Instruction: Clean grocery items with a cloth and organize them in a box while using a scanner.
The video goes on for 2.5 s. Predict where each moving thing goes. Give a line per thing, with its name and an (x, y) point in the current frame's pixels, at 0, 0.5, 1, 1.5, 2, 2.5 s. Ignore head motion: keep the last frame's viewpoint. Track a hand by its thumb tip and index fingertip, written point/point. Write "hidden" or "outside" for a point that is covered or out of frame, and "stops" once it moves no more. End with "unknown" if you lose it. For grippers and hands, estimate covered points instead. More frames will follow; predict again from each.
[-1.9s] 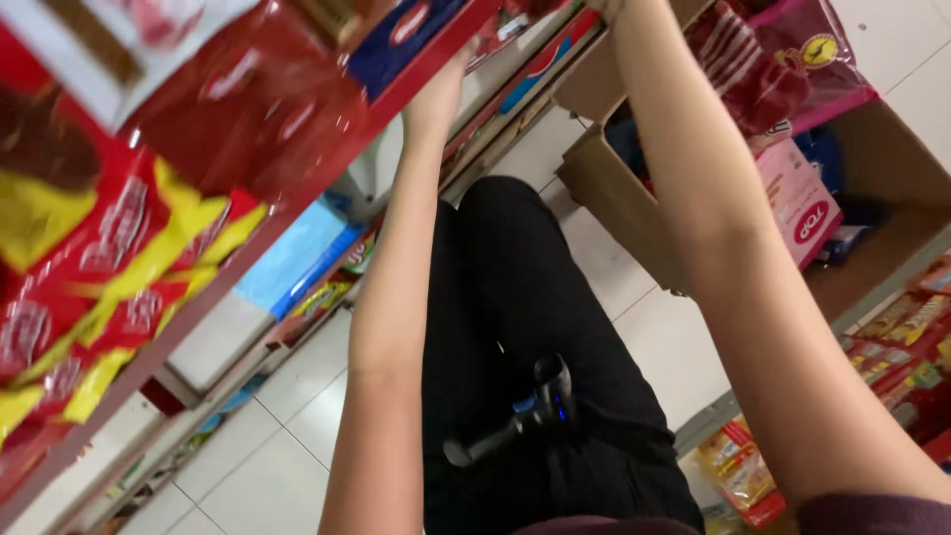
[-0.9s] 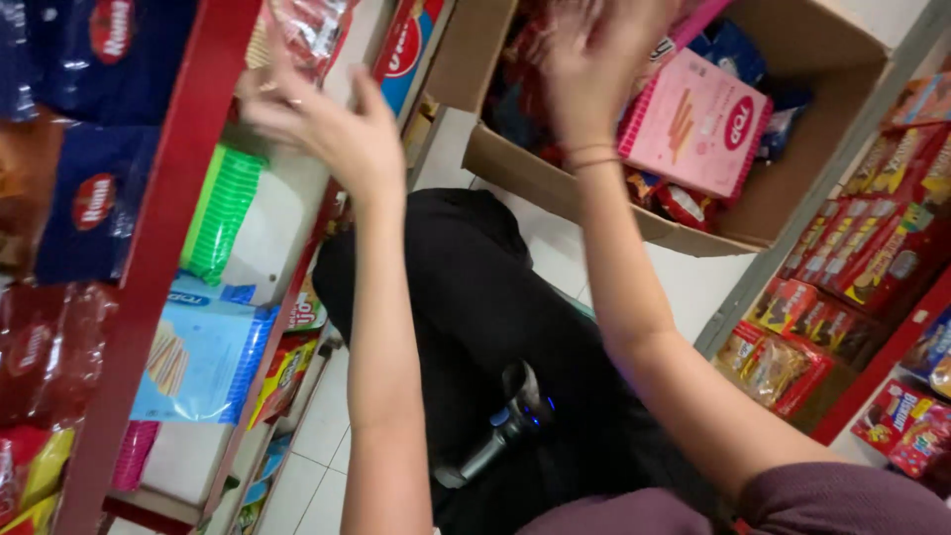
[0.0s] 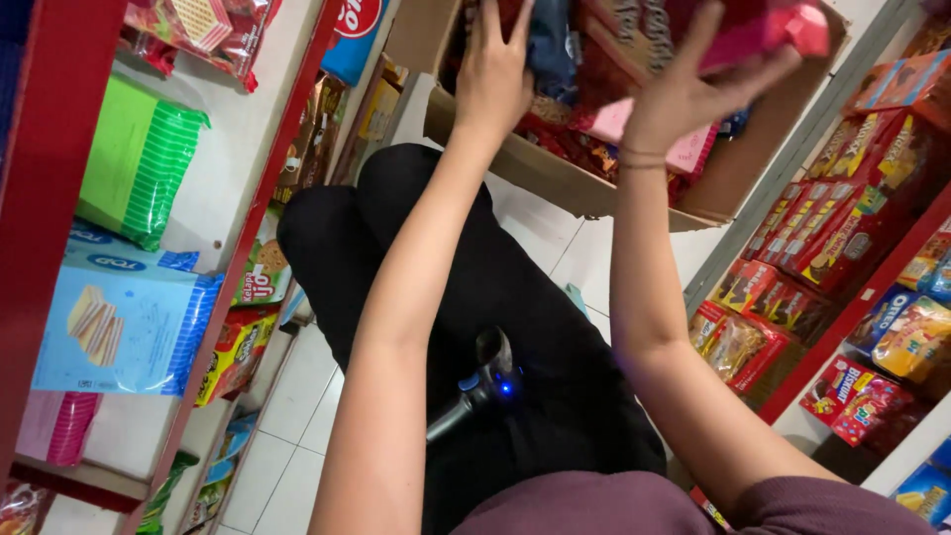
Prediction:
red strawberry wafer pack: (687, 45) (767, 110) (518, 306) (584, 239) (615, 222) (613, 232)
black handheld barcode scanner: (475, 389) (475, 389) (475, 389) (475, 389) (527, 390) (593, 477)
red striped cloth: (483, 22) (491, 56) hidden hidden hidden hidden
left hand: (519, 68)/outside (591, 157)/(561, 64) (526, 413)/(497, 392) (508, 461)/(465, 423) (533, 500)/(489, 419) outside/(567, 521)
right hand: (712, 19)/(803, 36) (885, 139)/(867, 79) (665, 337)/(572, 241) (615, 301)/(604, 229) (696, 248)/(700, 192) (718, 245)/(720, 199)

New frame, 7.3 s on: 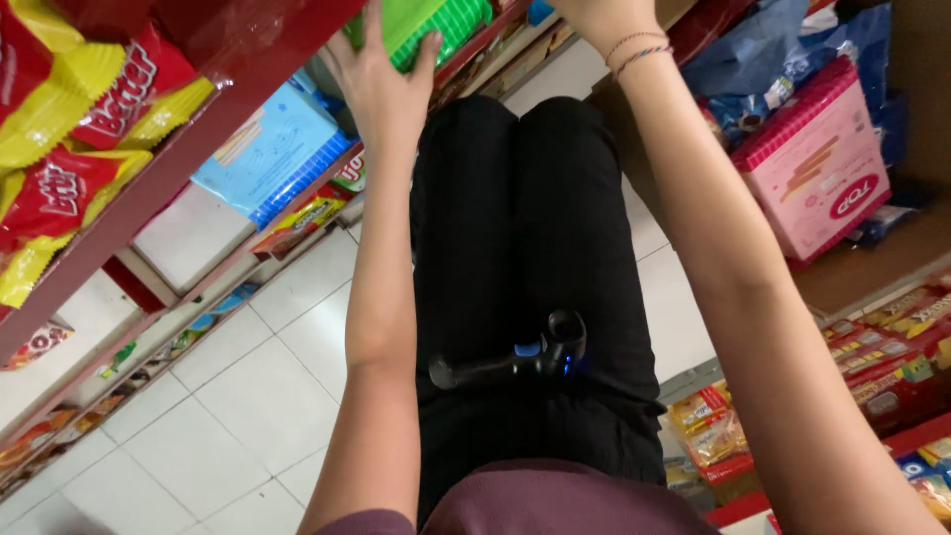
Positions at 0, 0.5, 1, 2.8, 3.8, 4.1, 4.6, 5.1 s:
pink TOP wafer pack: (813, 163) (813, 163) (853, 200) (643, 320) (583, 414) (602, 403) (616, 346) (609, 384)
blue cloth: (750, 62) (750, 62) (750, 62) hidden hidden outside outside (574, 443)
left hand: (439, 37)/outside (438, 37)/outside (505, 229)/(491, 187) (552, 396)/(544, 268) (458, 389)/(459, 354) (546, 491)/(467, 451) outside (620, 421)/(642, 418)

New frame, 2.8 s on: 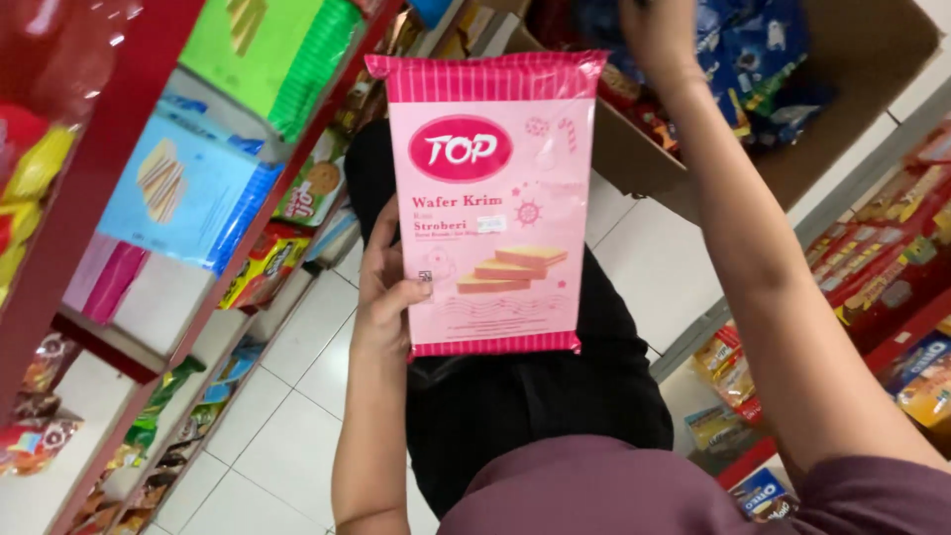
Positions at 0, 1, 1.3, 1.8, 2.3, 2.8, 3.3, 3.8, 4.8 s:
pink TOP wafer pack: (490, 205) (469, 301) (470, 280) (471, 232) (465, 260) (456, 271) (549, 186) (499, 249) (536, 267)
blue cloth: hidden hidden (334, 351) (458, 371) (390, 272) (372, 253) (499, 389) (334, 284) (456, 333)
left hand: (429, 286)/(414, 194) (368, 311)/(362, 283) (399, 334)/(294, 293) (507, 390)/(520, 386) (484, 287)/(473, 265) (434, 227)/(376, 192) (504, 398)/(513, 392) (399, 256)/(322, 217) (468, 308)/(480, 298)

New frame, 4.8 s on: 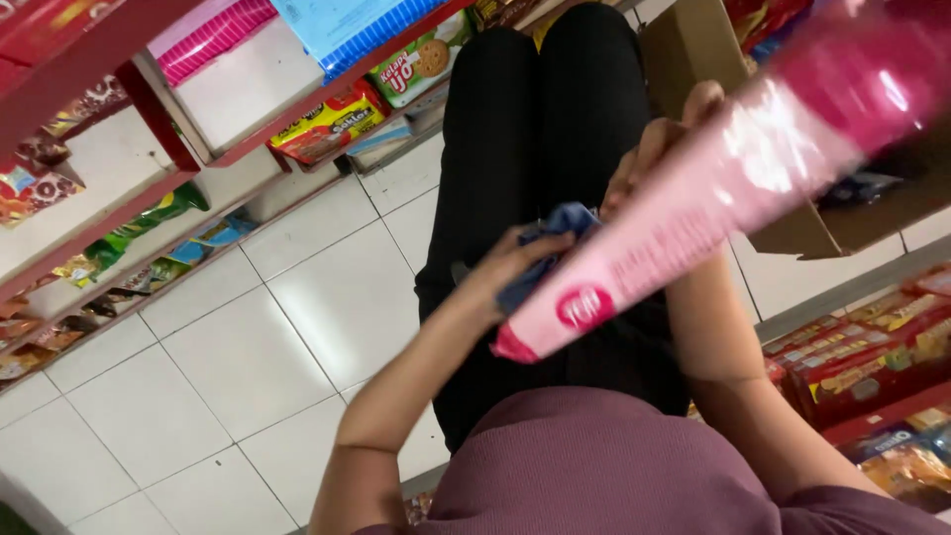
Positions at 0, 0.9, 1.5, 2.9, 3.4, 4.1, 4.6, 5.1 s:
pink TOP wafer pack: (721, 178) (680, 148) (633, 134) (861, 138) outside (935, 202) (833, 167) (825, 120)
blue cloth: (550, 245) (494, 244) (515, 147) (751, 207) (813, 60) (816, 89) stops
red striped cloth: hidden hidden hidden hidden hidden outside (823, 105) (734, 174)
left hand: (555, 233)/(565, 229) (493, 261)/(510, 218) (576, 224)/(606, 175) (685, 284)/(725, 264) (845, 34)/(821, 31) (814, 36)/outside (817, 203)/(895, 111) (747, 297)/(803, 215)
right hand: (735, 163)/(694, 101) (735, 159)/(731, 120) (727, 161)/(702, 132) outside outside outside (861, 201)/(908, 166) (889, 189)/(940, 149)

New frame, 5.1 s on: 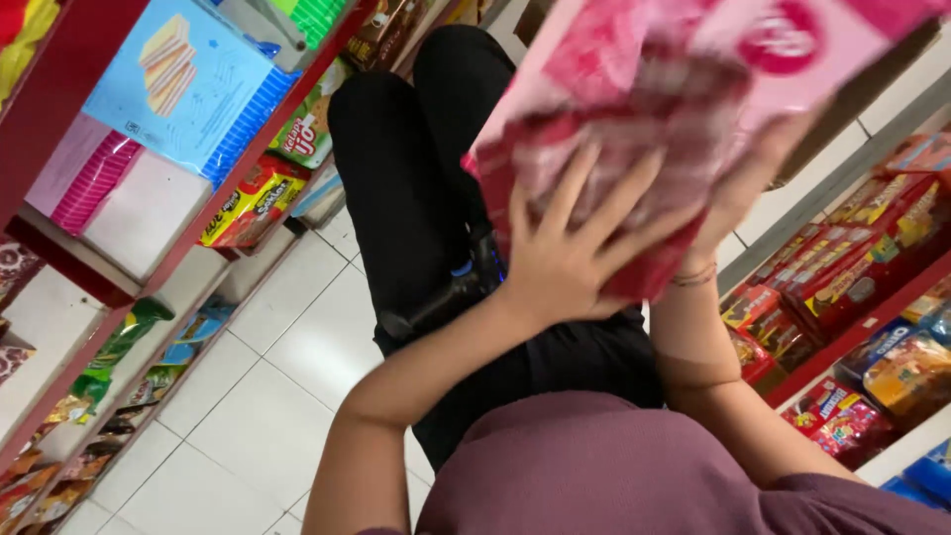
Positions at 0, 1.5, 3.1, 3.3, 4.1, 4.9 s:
black handheld barcode scanner: (453, 290) (453, 290) (453, 290) (453, 290) (453, 290) (529, 322)
pink TOP wafer pack: (691, 89) (553, 107) (835, 130) (858, 160) (635, 122) (614, 113)
red striped cloth: (617, 171) (594, 237) hidden outside hidden hidden
left hand: (666, 282)/(686, 197) (546, 332)/(635, 288) unknown
right hand: (764, 145)/(808, 87) (696, 150)/(625, 149) (828, 139)/(796, 87) (782, 133)/(750, 93) (678, 194)/(662, 126) (670, 142)/(645, 81)

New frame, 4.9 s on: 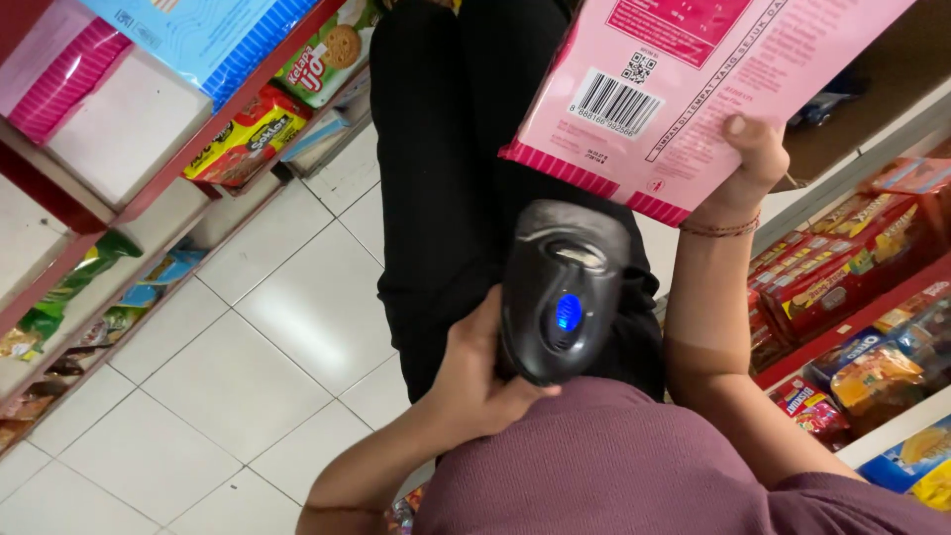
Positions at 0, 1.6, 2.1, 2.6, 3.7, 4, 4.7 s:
black handheld barcode scanner: (557, 297) hidden (452, 208) (452, 208) (452, 208) (477, 218) outside
pink TOP wafer pack: (691, 82) (315, 240) (111, 126) (126, 91) (63, 97) (88, 129) (88, 129)
open cardboard box: (862, 97) (862, 97) (862, 97) (862, 97) (862, 97) (862, 97) (715, 97)
left hand: (567, 378)/(540, 291) (381, 324)/(298, 263) (46, 140)/(35, 145) (97, 90)/(77, 90) (112, 133)/(18, 102) (479, 284)/(441, 219) (664, 73)/outside
right hand: (734, 123)/(716, 55) (378, 245)/(338, 137) unknown

